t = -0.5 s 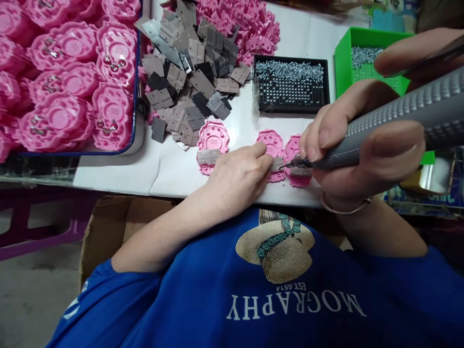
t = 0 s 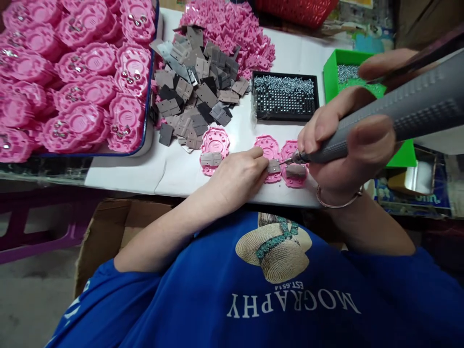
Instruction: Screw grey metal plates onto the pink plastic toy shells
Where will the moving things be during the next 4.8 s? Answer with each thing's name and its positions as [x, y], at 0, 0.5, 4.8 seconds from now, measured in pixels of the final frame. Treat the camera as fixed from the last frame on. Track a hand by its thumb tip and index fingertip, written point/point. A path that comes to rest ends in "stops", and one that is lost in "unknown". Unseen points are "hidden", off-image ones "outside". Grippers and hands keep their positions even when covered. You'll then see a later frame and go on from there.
left hand: [267, 168]/[262, 172] [267, 169]/[268, 168] [270, 189]/[275, 178]

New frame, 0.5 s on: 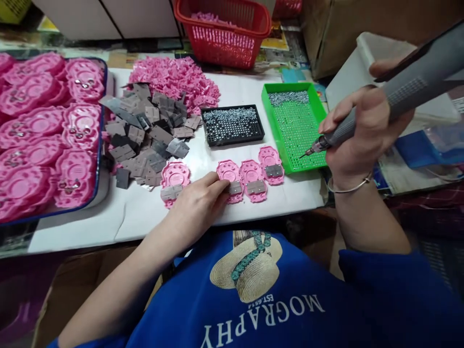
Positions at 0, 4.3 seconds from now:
grey electric screwdriver: [392, 97] [339, 119]
left hand: [225, 193]/[228, 191] [231, 211]/[232, 200]
right hand: [356, 96]/[367, 75] [377, 92]/[361, 59]

